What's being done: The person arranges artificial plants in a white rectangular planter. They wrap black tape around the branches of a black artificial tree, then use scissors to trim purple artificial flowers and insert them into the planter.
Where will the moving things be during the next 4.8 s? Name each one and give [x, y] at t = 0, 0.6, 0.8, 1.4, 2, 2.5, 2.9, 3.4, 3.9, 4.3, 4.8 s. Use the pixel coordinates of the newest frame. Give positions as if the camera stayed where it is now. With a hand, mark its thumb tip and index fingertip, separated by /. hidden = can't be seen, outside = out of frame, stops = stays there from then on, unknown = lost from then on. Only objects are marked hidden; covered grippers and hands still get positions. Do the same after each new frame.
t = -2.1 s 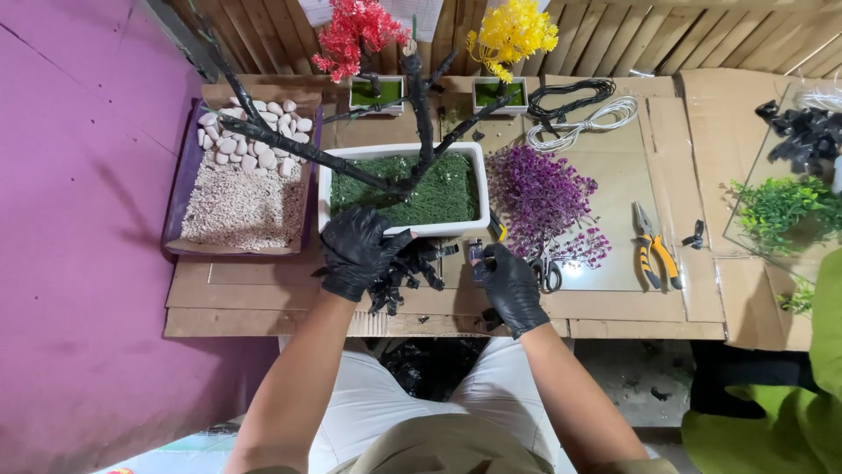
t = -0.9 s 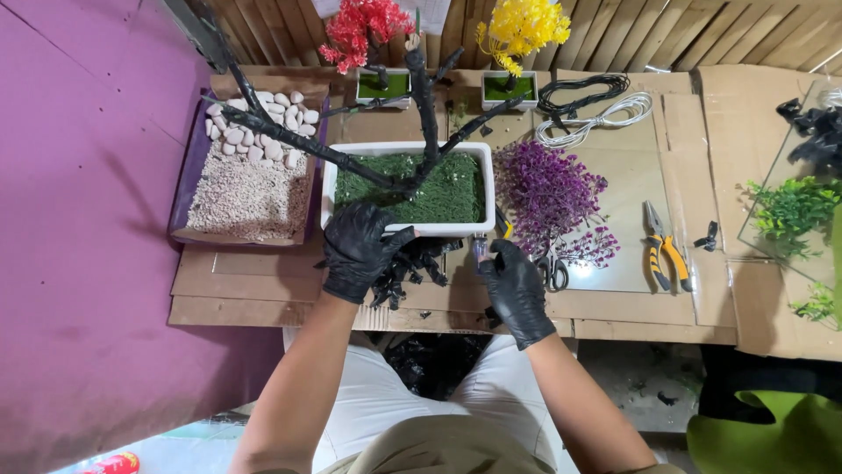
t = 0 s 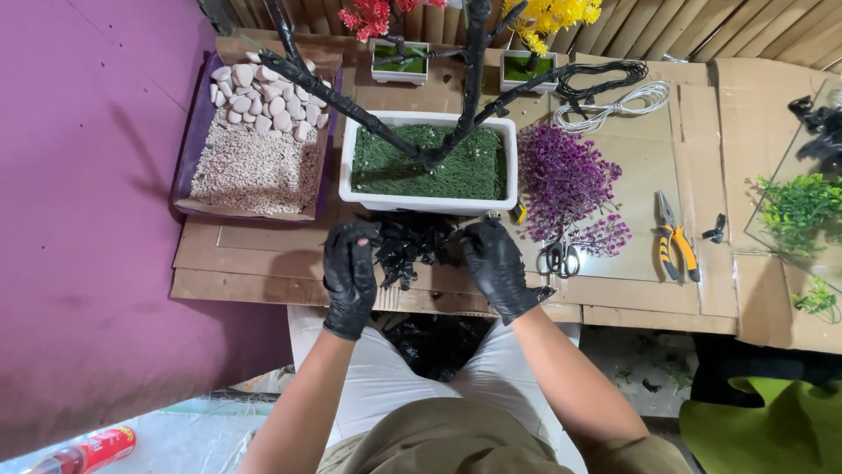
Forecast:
black plastic tape strip: [451, 240] [463, 253] [459, 245] [450, 253] [461, 250] [451, 246] [454, 247] [456, 246] [458, 245] [451, 249] [461, 245]
left hand: [364, 235]/[377, 229] [456, 251]/[453, 235] [451, 239]/[451, 246] [436, 235]/[439, 240] [461, 250]/[461, 257] [443, 235]/[451, 240] [444, 232]/[450, 239] [443, 233]/[447, 245] [451, 232]/[456, 242] [462, 231]/[463, 245] [451, 239]/[456, 243]
right hand: [462, 236]/[465, 229] [472, 246]/[468, 242] [470, 245]/[470, 241] [451, 263]/[455, 253] [471, 242]/[473, 234] [452, 253]/[455, 246] [453, 246]/[459, 239] [459, 247]/[464, 246] [470, 241]/[472, 238] [464, 241]/[463, 236] [479, 233]/[483, 232]

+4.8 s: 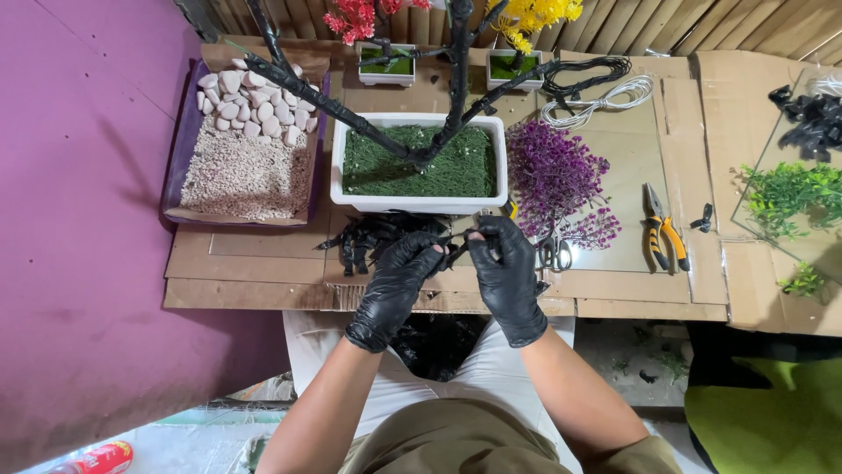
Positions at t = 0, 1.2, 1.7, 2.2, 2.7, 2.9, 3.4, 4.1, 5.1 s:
black plastic tape strip: [454, 245] [441, 220] [454, 195] [467, 140] [482, 93] [484, 95] [494, 87] [470, 67] [463, 77]
left hand: [444, 239]/[449, 243] [442, 207]/[437, 201] [441, 166]/[440, 156] [436, 122]/[432, 106] [443, 74]/[436, 72] [460, 72]/[454, 73] [451, 77]/[443, 84] [451, 77]/[443, 87] [467, 64]/[462, 74]
right hand: [471, 232]/[475, 230] [437, 246]/[447, 196] [457, 212]/[466, 197] [486, 156]/[497, 145] [509, 94]/[521, 94] [515, 100]/[526, 103] [530, 62]/[537, 68] [472, 21]/[487, 18] [453, 50]/[445, 43]

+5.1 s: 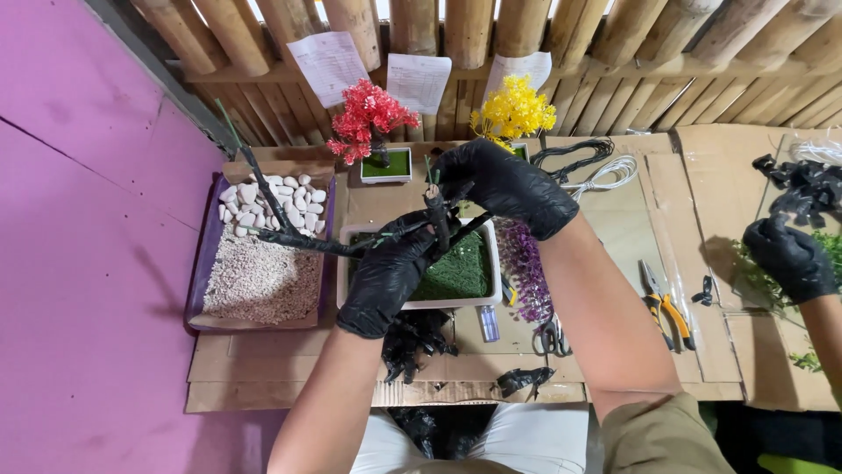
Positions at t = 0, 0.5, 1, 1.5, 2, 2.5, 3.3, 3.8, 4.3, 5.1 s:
black plastic tape strip: [445, 215] [441, 216] [440, 219] [438, 218] [428, 219] [432, 212] [420, 219] [444, 217] [452, 224] [453, 243]
left hand: [445, 213]/[444, 211] [441, 216]/[438, 204] [440, 211]/[432, 205] [439, 216]/[436, 213] [431, 237]/[436, 220] [439, 214]/[435, 211] [431, 211]/[428, 208] [440, 211]/[440, 215] [437, 216]/[438, 213] [433, 219]/[430, 220]
right hand: [436, 190]/[428, 185] [436, 197]/[424, 194] [429, 202]/[421, 193] [430, 204]/[421, 189] [417, 214]/[402, 214] [405, 201]/[404, 187] [400, 225]/[397, 224] [437, 215]/[429, 201] [455, 218]/[467, 204] [462, 255]/[467, 252]

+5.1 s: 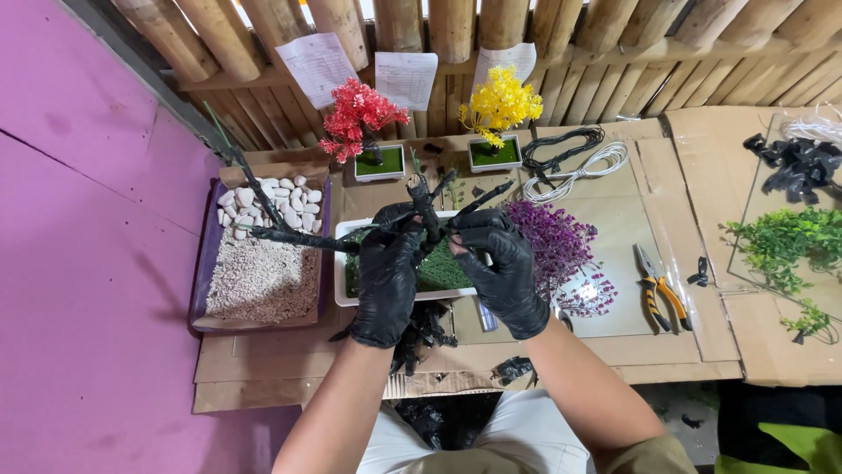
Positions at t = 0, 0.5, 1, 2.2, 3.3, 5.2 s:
left hand: [421, 209]/[419, 211] [430, 233]/[423, 219] [443, 232]/[417, 229] [416, 221]/[415, 217] [408, 187]/[412, 183] [422, 208]/[427, 201]
right hand: [449, 242]/[454, 239] [432, 253]/[434, 249] [417, 261]/[429, 249] [432, 231]/[436, 208] [440, 230]/[452, 200] [443, 241]/[443, 244]

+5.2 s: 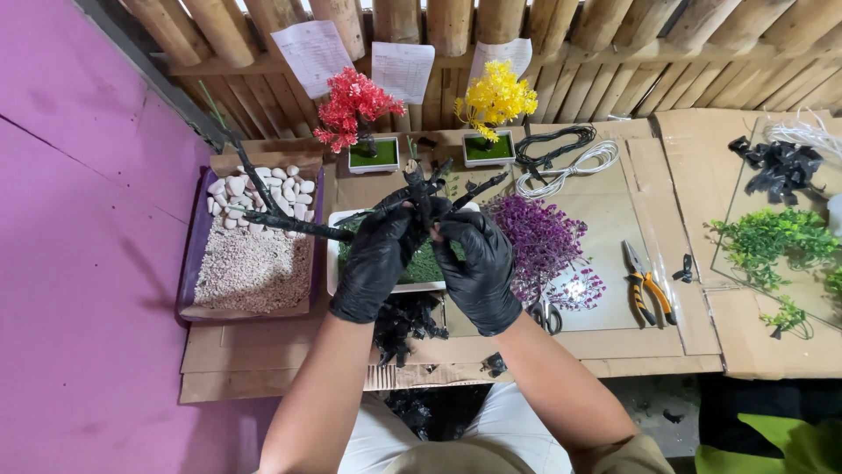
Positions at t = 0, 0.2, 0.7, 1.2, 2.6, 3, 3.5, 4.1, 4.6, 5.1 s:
small blue lighter: hidden hidden hidden [473, 297] [443, 274] [445, 273] [440, 271] [444, 258] [459, 242] [462, 222]
black plastic tape strip: [428, 224] [429, 222] [431, 214] [432, 211] [437, 207] [432, 207] [440, 207] [437, 208] stops
left hand: [414, 196]/[420, 189] [432, 194]/[440, 188] [439, 202]/[450, 202] [434, 210]/[446, 203] [425, 212]/[442, 192] [426, 196]/[450, 197] [411, 197]/[439, 202] [413, 199]/[437, 202] [441, 201]/[449, 197] [413, 190]/[442, 192]
right hand: [435, 226]/[435, 229] [434, 226]/[435, 230] [435, 277]/[434, 277] [465, 310]/[481, 291] [445, 276]/[436, 273] [429, 267]/[433, 265] [420, 270]/[428, 258] [426, 259]/[434, 257] [443, 236]/[445, 235] [420, 229]/[466, 203]

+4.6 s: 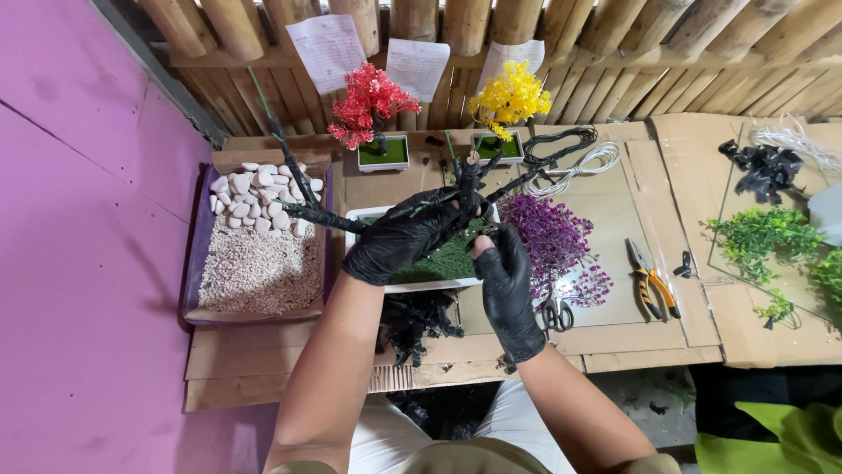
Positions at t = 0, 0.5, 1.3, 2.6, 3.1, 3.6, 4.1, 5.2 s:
small blue lighter: [492, 238] [497, 218] [484, 251] [492, 217] [478, 241] [503, 245] [507, 224] [507, 219]
left hand: [485, 197]/[486, 193] [453, 186]/[477, 188] [468, 185]/[483, 190] [484, 192]/[478, 172] [476, 192]/[474, 168] [476, 193]/[477, 172] [479, 192]/[479, 172] [461, 188]/[464, 168]
right hand: [477, 233]/[477, 232] [454, 225]/[500, 200] [472, 249]/[470, 252] [472, 220]/[501, 209] [456, 246]/[483, 232] [472, 239]/[483, 236] [478, 221]/[506, 208] [470, 209]/[496, 192]

